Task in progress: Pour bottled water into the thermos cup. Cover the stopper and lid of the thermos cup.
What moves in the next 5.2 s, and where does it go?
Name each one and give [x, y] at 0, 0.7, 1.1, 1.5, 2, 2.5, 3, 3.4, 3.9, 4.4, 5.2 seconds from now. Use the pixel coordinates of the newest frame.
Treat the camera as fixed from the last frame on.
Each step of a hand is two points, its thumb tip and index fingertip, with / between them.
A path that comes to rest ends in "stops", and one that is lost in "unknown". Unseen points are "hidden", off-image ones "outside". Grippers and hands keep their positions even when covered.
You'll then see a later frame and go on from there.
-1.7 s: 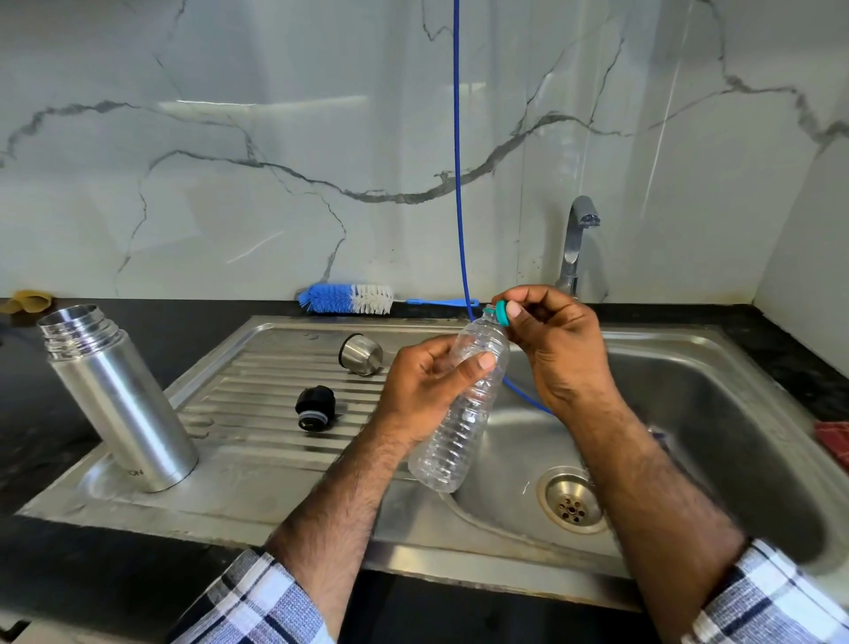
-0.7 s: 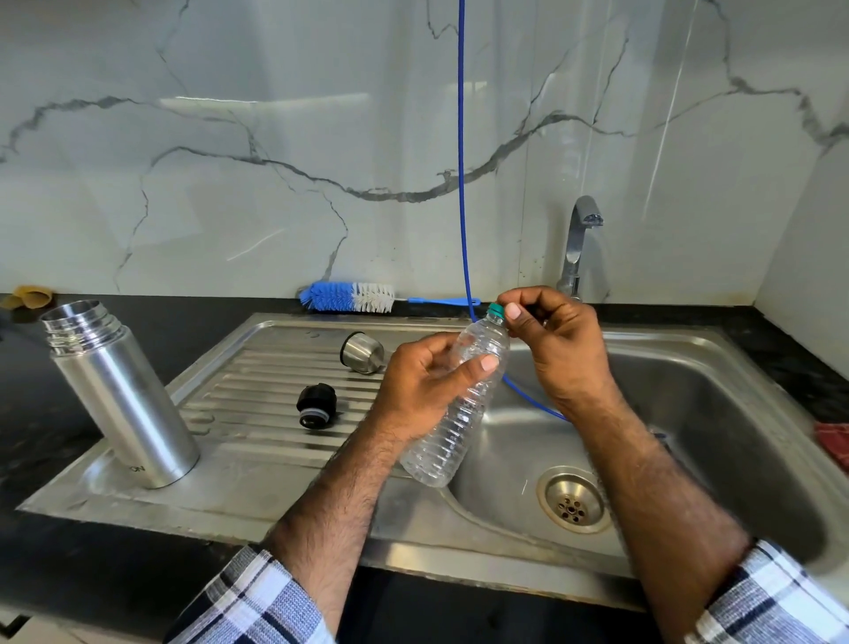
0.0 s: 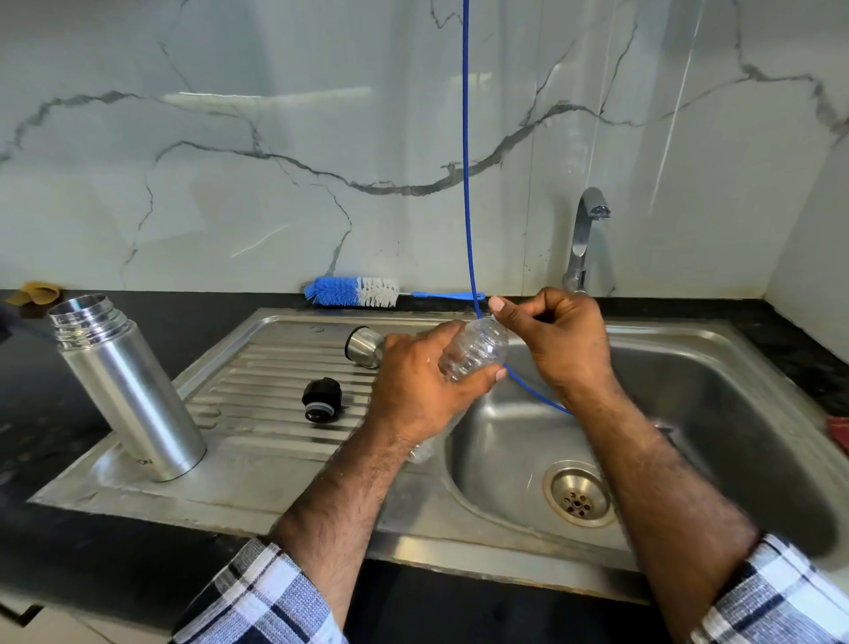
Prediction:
clear plastic water bottle: [460, 372] [444, 353] [311, 271] [281, 284] [271, 286] stops
green bottle cap: [497, 298] [492, 290] [329, 208] [286, 232] [259, 238] [251, 239] stops
steel thermos body: [130, 392] [130, 392] [130, 392] [130, 392] [130, 392] [130, 392] [130, 392] [130, 392] [130, 392] [179, 384] [467, 322]
black thermos stopper: [322, 400] [322, 400] [322, 400] [322, 400] [322, 400] [322, 400] [322, 400] [350, 377] [377, 396] [443, 376] [562, 340]
left hand: [502, 365]/[474, 336] [494, 355]/[451, 302] [271, 279]/[262, 279] [238, 316]/[235, 311] [252, 313]/[248, 309] [256, 309]/[255, 306] [272, 348]/[277, 346] [263, 374]/[256, 373] [177, 381]/[69, 397] [200, 343]/[162, 373] [502, 305]/[459, 310]
right hand: [496, 302]/[516, 321] [473, 285]/[477, 301] [313, 212]/[330, 216] [271, 237]/[291, 239] [245, 244]/[272, 238] [264, 266]/[284, 275] [285, 374]/[328, 389] [332, 349]/[344, 361] [366, 360]/[370, 385] [437, 365]/[450, 368] [543, 345]/[557, 325]

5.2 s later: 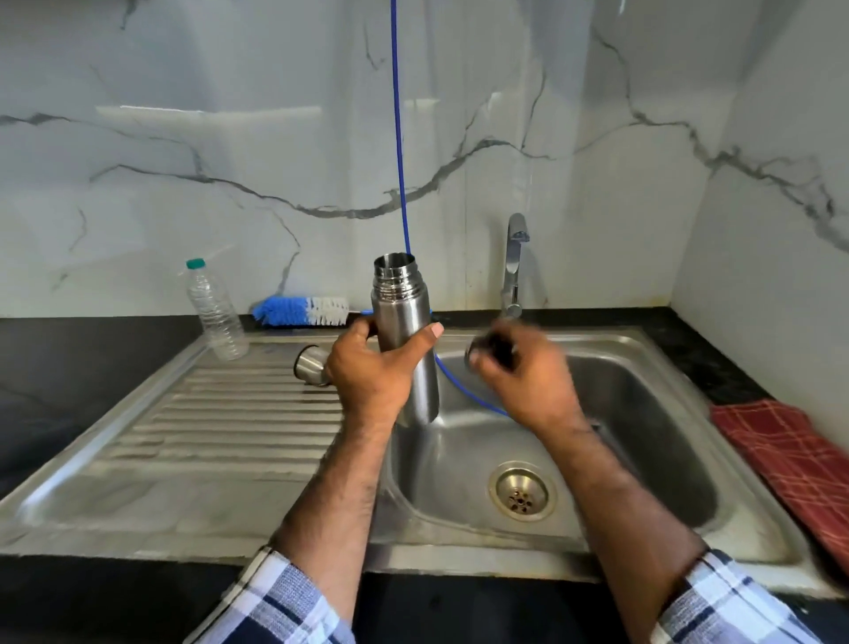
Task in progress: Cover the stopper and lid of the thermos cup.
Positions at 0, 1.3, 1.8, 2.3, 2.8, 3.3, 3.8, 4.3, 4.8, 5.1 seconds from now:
steel thermos body: [406, 340] [406, 348] [408, 353] [424, 365] [432, 371] [436, 373] [438, 377] [436, 384] [462, 415] [449, 396]
black thermos stopper: [492, 352] [437, 239] [398, 243] [415, 276] [418, 285] [436, 285] [426, 289] [445, 291] [479, 305] [470, 295]
left hand: [435, 323]/[397, 329] [431, 326]/[394, 324] [432, 328]/[394, 324] [449, 339]/[417, 333] [463, 348]/[429, 337] [470, 352]/[434, 343] [468, 356]/[435, 343] [472, 359]/[440, 350] [491, 392]/[475, 368] [484, 373]/[460, 357]
right hand: [474, 358]/[487, 339] [439, 233]/[453, 214] [380, 244]/[385, 218] [408, 272]/[408, 254] [416, 283]/[434, 257] [411, 295]/[440, 250] [419, 293]/[450, 248] [419, 295]/[431, 267] [453, 332]/[431, 304] [422, 308]/[423, 282]

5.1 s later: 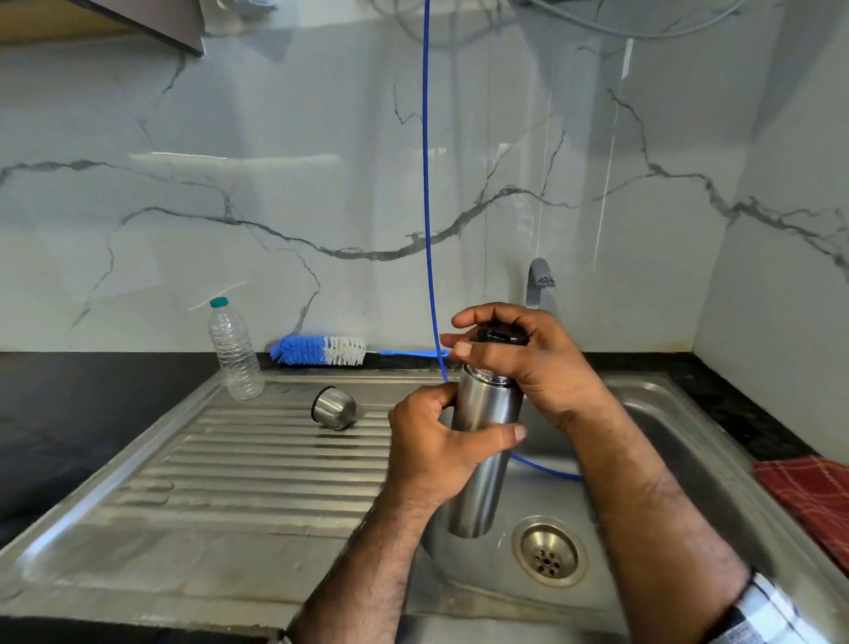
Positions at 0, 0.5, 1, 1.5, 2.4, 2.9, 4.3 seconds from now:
steel thermos body: [482, 446] [471, 442] [445, 429] [264, 398] [408, 395] [420, 404] [460, 428]
black thermos stopper: [501, 340] [487, 336] [444, 327] [245, 308] [393, 293] [402, 310] hidden
steel thermos lid: [334, 408] [334, 408] [334, 408] [334, 408] [507, 379] [535, 347] [458, 341]
left hand: [521, 422]/[494, 404] [508, 417]/[474, 404] [479, 400]/[442, 396] [293, 368]/[262, 363] [435, 358]/[408, 357] [444, 375]/[418, 369] [489, 408]/[463, 394]
right hand: [457, 353]/[457, 327] [463, 358]/[460, 323] [508, 276]/[476, 290] [331, 379]/[344, 380] [490, 377]/[502, 354] [523, 345]/[540, 332] [462, 338]/[452, 307]

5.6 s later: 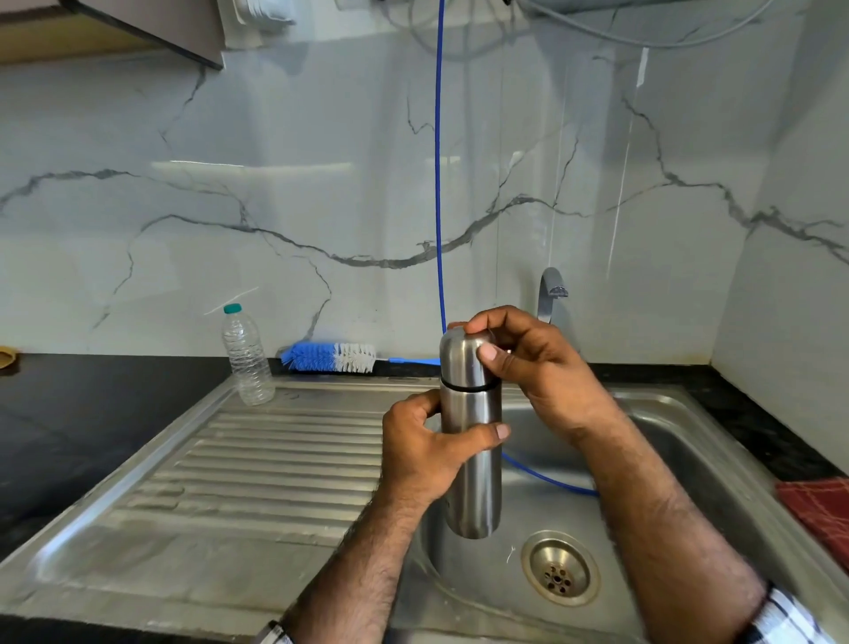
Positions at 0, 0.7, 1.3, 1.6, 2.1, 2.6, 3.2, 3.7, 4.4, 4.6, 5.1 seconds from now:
steel thermos body: [472, 446] [489, 474] [484, 459] [477, 452] [464, 442] [457, 440] [462, 444] [458, 443] [465, 449] [451, 437] [346, 348]
steel thermos lid: [468, 357] [491, 355] [478, 351] [470, 342] [458, 337] [450, 339] [456, 343] [454, 343] [462, 346] [442, 339] [344, 273]
left hand: [504, 426]/[477, 407] [509, 440]/[507, 431] [506, 428]/[500, 415] [493, 424]/[491, 406] [489, 412]/[476, 401] [483, 408]/[465, 395] [488, 412]/[468, 402] [484, 413]/[466, 401] [491, 422]/[475, 406] [480, 410]/[458, 395] [377, 320]/[350, 320]
right hand: [480, 351]/[469, 334] [497, 322]/[471, 332] [466, 348]/[468, 324] [490, 349]/[462, 316] [452, 355]/[463, 314] [446, 319]/[461, 319] [438, 353]/[455, 324] [439, 341]/[460, 324] [423, 356]/[430, 337] [399, 337]/[414, 324] [316, 276]/[339, 257]

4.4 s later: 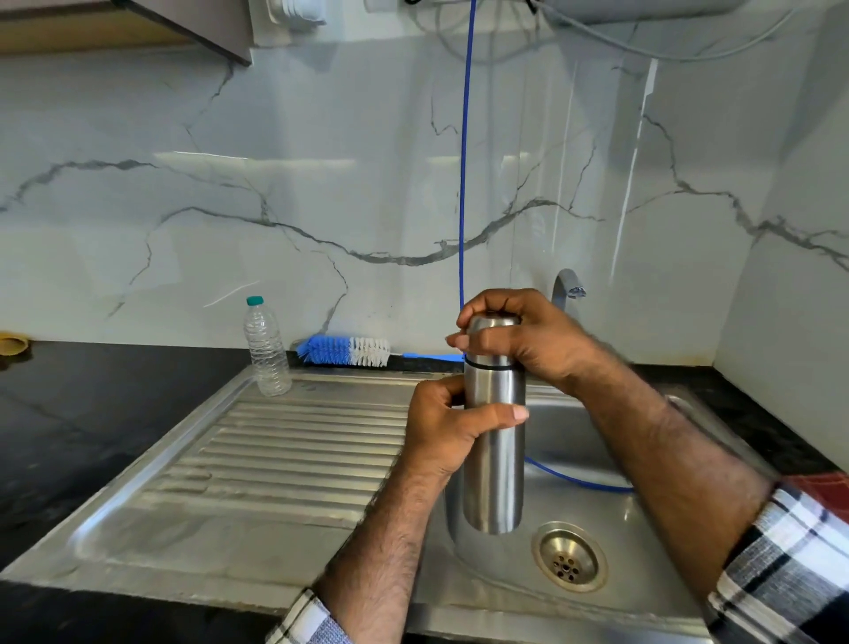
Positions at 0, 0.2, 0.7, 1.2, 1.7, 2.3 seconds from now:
steel thermos body: [494, 437] [479, 426] [373, 340] [348, 342] [340, 338] [340, 344]
steel thermos lid: [494, 340] [475, 332] [373, 268] [343, 287] [333, 281] [334, 288]
left hand: [521, 411]/[502, 397] [508, 400]/[485, 387] [404, 314]/[375, 314] [358, 336]/[342, 323] [347, 332]/[334, 319] [346, 336]/[331, 321]
right hand: [457, 348]/[462, 331] [434, 329]/[447, 318] [348, 270]/[368, 252] [350, 292]/[329, 275] [339, 283]/[319, 268] [338, 293]/[318, 271]

